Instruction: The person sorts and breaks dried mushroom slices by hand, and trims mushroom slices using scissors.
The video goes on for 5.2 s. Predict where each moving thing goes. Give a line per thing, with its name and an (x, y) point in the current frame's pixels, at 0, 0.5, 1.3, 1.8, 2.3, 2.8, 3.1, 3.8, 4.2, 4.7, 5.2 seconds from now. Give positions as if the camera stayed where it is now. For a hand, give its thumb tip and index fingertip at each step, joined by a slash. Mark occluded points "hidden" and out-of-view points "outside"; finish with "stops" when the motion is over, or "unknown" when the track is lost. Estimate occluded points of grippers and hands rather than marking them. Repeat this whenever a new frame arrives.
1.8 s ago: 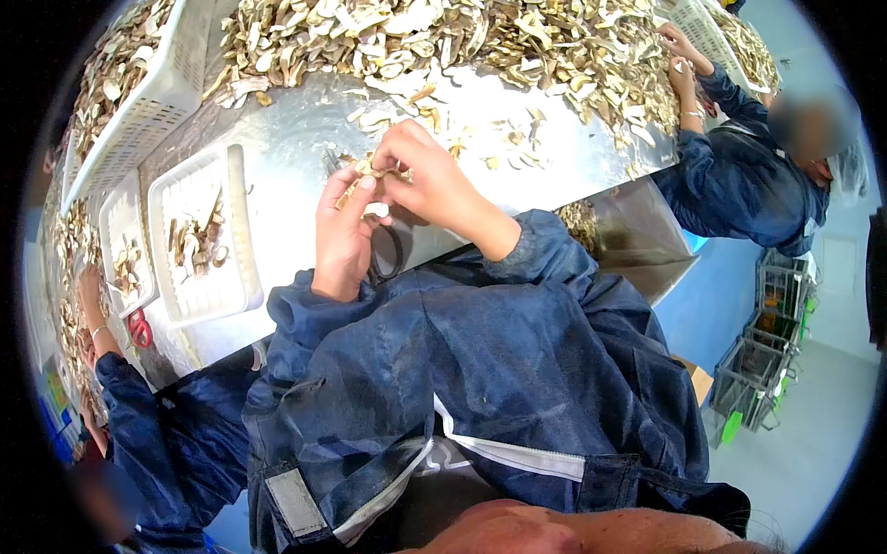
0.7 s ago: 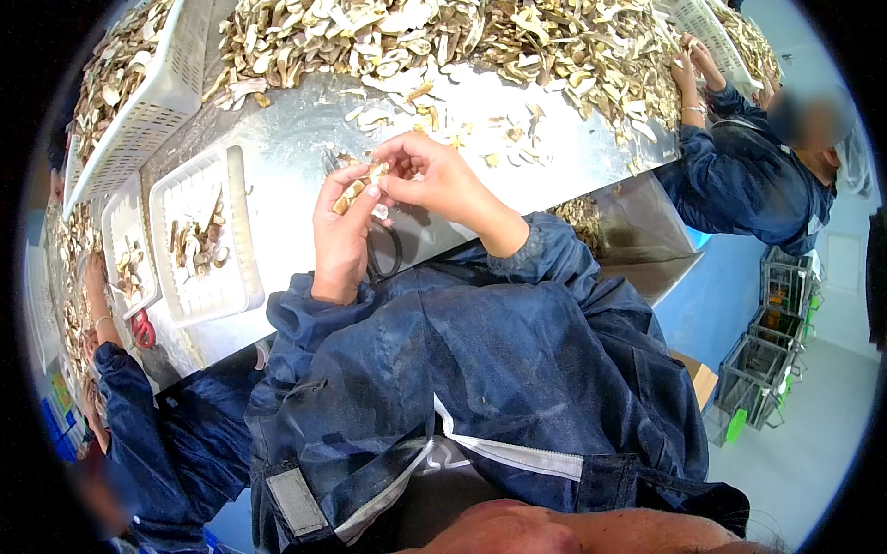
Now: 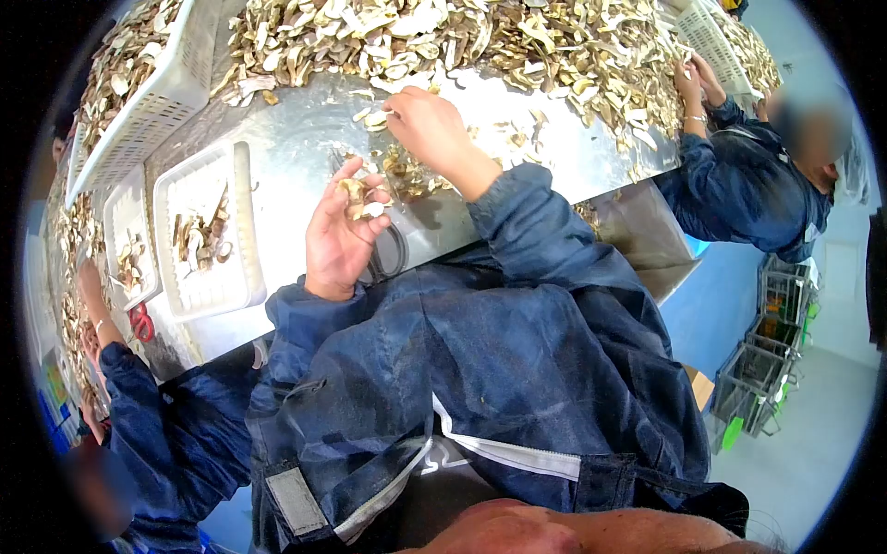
bunch of brownish mushroom pieces: (360, 199) (359, 200) (355, 196) (345, 202) (353, 199) (192, 227) hidden hidden hidden hidden hidden
bunch of pale mushroom slices: hidden hidden hidden hidden hidden hidden hidden (374, 143) (385, 133) (323, 150) (338, 150)
left hand: (338, 186)/(361, 160) (341, 181)/(353, 174) (351, 180)/(362, 179) (345, 185)/(356, 185) (349, 191)/(358, 185) (194, 223)/(172, 217) (227, 200)/(205, 189) (378, 150)/(375, 124) (396, 129)/(414, 123) (324, 125)/(330, 114) (347, 118)/(359, 110)
right hand: (395, 119)/(392, 113) (392, 135)/(394, 125) (368, 184)/(374, 187) (360, 186)/(363, 187) (373, 189)/(377, 194) (422, 177)/(420, 161) (452, 107)/(454, 96) (443, 95)/(426, 102) (406, 128)/(403, 129) (386, 122)/(395, 111) (390, 108)/(399, 108)

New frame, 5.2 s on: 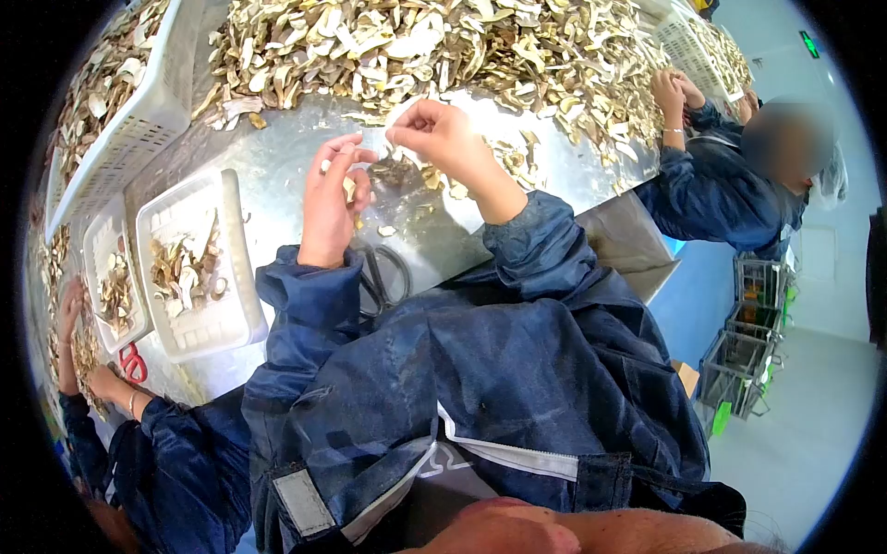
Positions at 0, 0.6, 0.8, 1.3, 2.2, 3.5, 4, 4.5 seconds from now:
black scissors: (374, 263) (374, 263) (374, 263) (374, 263) (374, 245) (409, 252) (421, 239) (421, 239)
bunch of pale mushroom slices: (341, 181) (337, 181) (353, 176) (338, 178) (295, 221) (341, 252) (353, 255) (376, 248)
left hand: (350, 148)/(361, 139) (337, 149)/(348, 140) (347, 142)/(369, 138) (356, 150)/(359, 147) (296, 203)/(298, 205) (341, 233)/(352, 233) (334, 226)/(357, 218) (356, 220)/(381, 208)
right hand: (393, 136)/(400, 136) (391, 148)/(402, 149) (386, 142)/(389, 138) (400, 134)/(405, 133) (404, 258)/(389, 230) (413, 268)/(409, 241) (423, 197)/(435, 191) (455, 140)/(452, 143)

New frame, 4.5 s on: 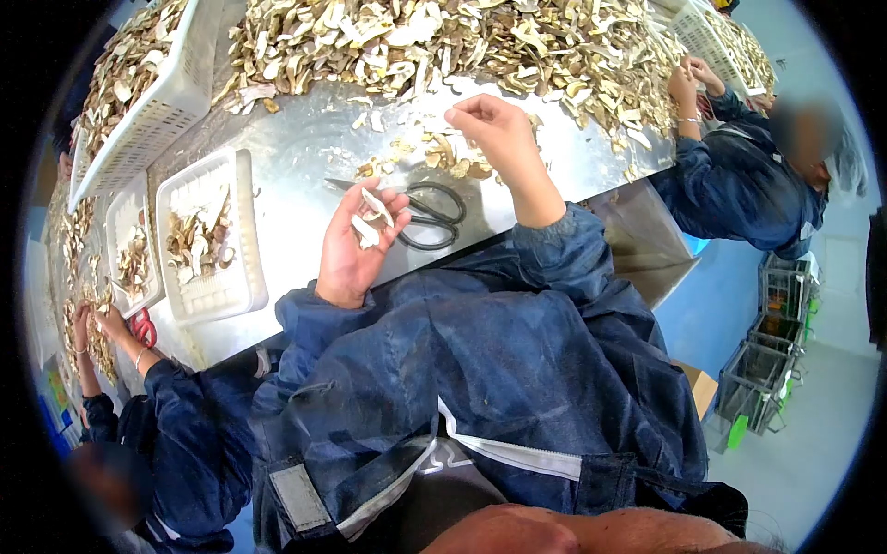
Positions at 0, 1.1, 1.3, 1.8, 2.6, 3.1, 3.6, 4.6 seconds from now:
bunch of pale mushroom slices: (370, 219) (393, 219) (395, 223) (388, 218) (321, 221) (335, 229) (242, 274) (185, 275)
small heap of mushroom scraps: (457, 152) (457, 152) (457, 152) (457, 152) (510, 142) (545, 129) (643, 180) hidden
left hand: (351, 191)/(376, 181) (383, 190)/(398, 178) (387, 195)/(402, 193) (371, 188)/(391, 181) (304, 198)/(312, 190) (319, 205)/(328, 197) (223, 262)/(228, 240) (188, 268)/(171, 252)
right hand: (445, 115)/(445, 119) (415, 184)/(415, 193) (434, 142)/(442, 141) (423, 145)/(424, 151) (450, 162)/(457, 138) (499, 130)/(506, 118) (637, 181)/(645, 180) (642, 205)/(643, 200)

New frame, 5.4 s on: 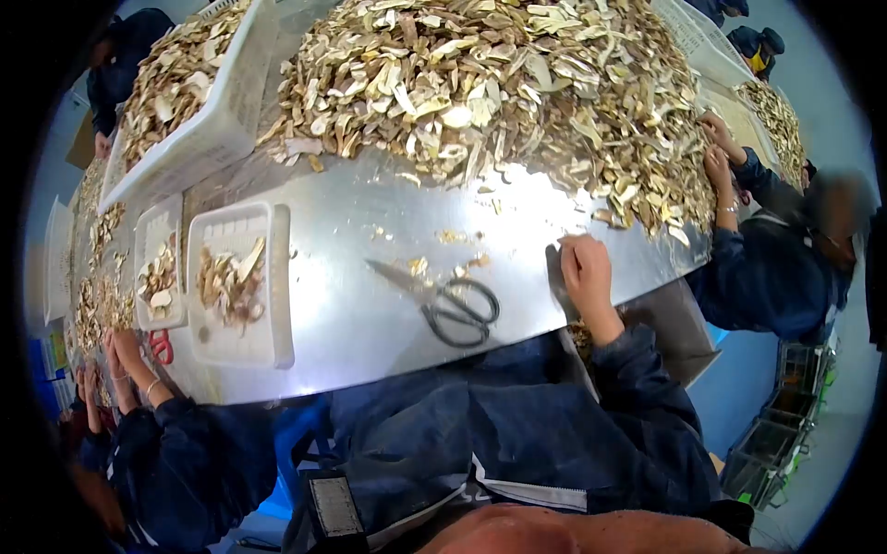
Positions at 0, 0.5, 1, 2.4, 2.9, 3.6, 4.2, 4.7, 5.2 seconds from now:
bunch of broad white mushroom slices: hidden hidden hidden hidden hidden hidden hidden (461, 122) (467, 202)
left hand: (166, 369)/(162, 366) (145, 347)/(141, 347) (143, 347)/(140, 348) (245, 411)/(243, 416) (249, 405)/(248, 413) (303, 385)/(299, 392) (425, 395)/(426, 365) (452, 350)/(450, 307) (433, 319)/(423, 281)
right hand: (567, 251)/(564, 244) (568, 254)/(568, 247) (590, 312)/(588, 300) (503, 288)/(506, 282) (521, 286)/(521, 280) (537, 328)/(538, 320) (575, 327)/(568, 309) (455, 140)/(470, 110) (486, 206)/(478, 220)

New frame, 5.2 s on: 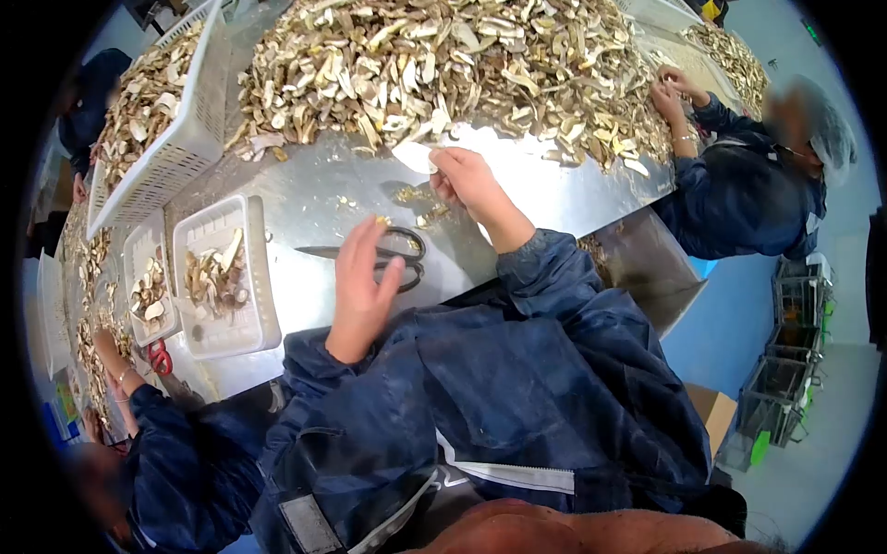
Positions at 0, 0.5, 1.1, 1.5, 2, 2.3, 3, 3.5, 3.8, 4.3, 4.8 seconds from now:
black scissors: (381, 256) (381, 256) (381, 256) (381, 256) (381, 256) (381, 256) (381, 256) (381, 256) (381, 256) (374, 257) (374, 231)
bunch of broad white mushroom slices: (414, 157) (376, 235) (395, 230) (382, 248) (391, 244) (395, 252) (409, 244) (412, 262) (413, 265) (346, 248) (323, 256)
left hand: (397, 262)/(382, 228) (361, 222)/(376, 212) (367, 210)/(394, 197) (363, 224)/(386, 214) (366, 215)/(391, 201) (374, 225)/(399, 220) (401, 214)/(411, 202) (423, 235)/(426, 236) (425, 242)/(429, 241) (335, 218)/(345, 216) (314, 231)/(323, 226)
right hand: (432, 156)/(427, 171) (434, 140)/(447, 133) (409, 182)/(407, 173) (433, 154)/(436, 143) (407, 226)/(400, 224) (449, 145)/(447, 135) (414, 218)/(426, 205) (422, 228)/(423, 223) (427, 239)/(429, 233) (404, 259)/(402, 243) (395, 256)/(383, 215)

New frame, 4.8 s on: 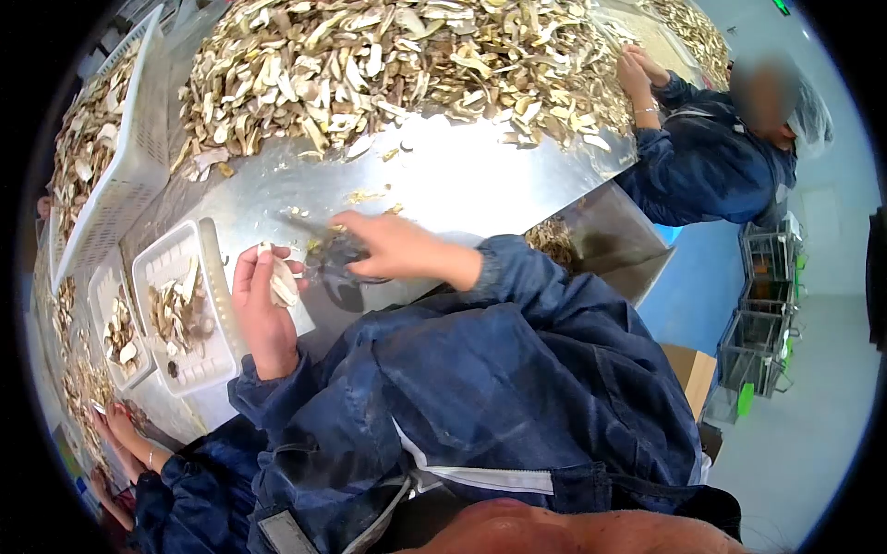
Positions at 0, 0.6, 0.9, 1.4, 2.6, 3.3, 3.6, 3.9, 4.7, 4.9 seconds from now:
black scissors: (330, 241) (349, 261) (335, 278) (333, 278) (358, 263) (358, 263) (358, 263) (358, 263) (358, 263) (348, 265)
bunch of broad white mushroom slices: (281, 277) (323, 275) (318, 288) (309, 298) (162, 352) stops
narrow white mushroom slice: hidden hidden hidden hidden hidden (315, 235) (302, 258) (316, 264) (316, 266) (305, 273)
long curved mushroom slice: hidden hidden hidden hidden hidden hidden hidden (347, 157) (280, 183) (280, 183)
left hand: (267, 253)/(276, 246) (316, 252)/(320, 245) (317, 262)/(322, 260) (304, 266)/(312, 266) (315, 234)/(332, 221) (287, 229)/(321, 217) (280, 244)/(309, 241) (299, 242)/(315, 236) (306, 241)/(319, 240) (294, 248)/(304, 247)
right hand: (354, 266)/(337, 223) (375, 292)/(369, 249) (369, 293)/(371, 262) (361, 286)/(366, 262) (365, 191)/(369, 187) (335, 154)/(335, 137) (347, 140)/(348, 131) (356, 164)/(361, 156) (327, 231)/(326, 221) (370, 259)/(362, 239)

